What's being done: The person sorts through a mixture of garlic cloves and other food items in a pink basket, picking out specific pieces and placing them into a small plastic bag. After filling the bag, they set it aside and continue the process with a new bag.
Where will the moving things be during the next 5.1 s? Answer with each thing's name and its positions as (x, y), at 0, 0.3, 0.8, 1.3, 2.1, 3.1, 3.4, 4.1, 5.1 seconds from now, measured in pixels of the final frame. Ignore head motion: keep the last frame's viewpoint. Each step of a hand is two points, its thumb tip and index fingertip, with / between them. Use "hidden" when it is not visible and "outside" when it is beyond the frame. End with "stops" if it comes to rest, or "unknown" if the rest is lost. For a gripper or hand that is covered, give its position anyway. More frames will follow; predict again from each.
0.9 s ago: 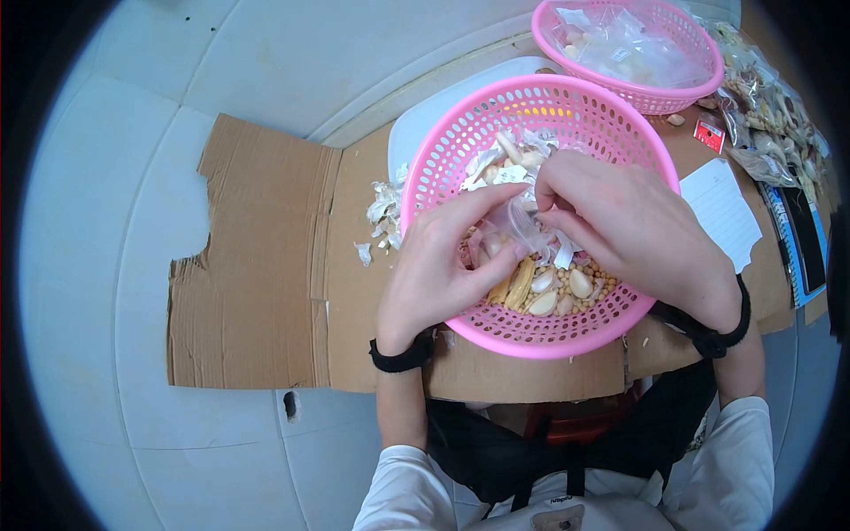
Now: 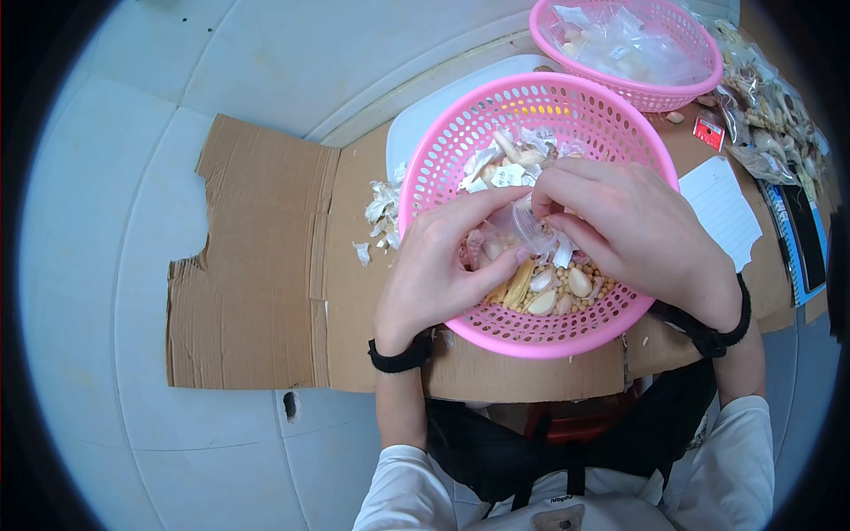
right hand: (564, 219)/(560, 207) (566, 218)/(556, 206) (564, 223)/(556, 209) (567, 226)/(548, 208) (563, 226)/(541, 209) (604, 264)/(607, 268) (595, 256)/(600, 260) (594, 250)/(598, 250) (584, 243)/(594, 238)

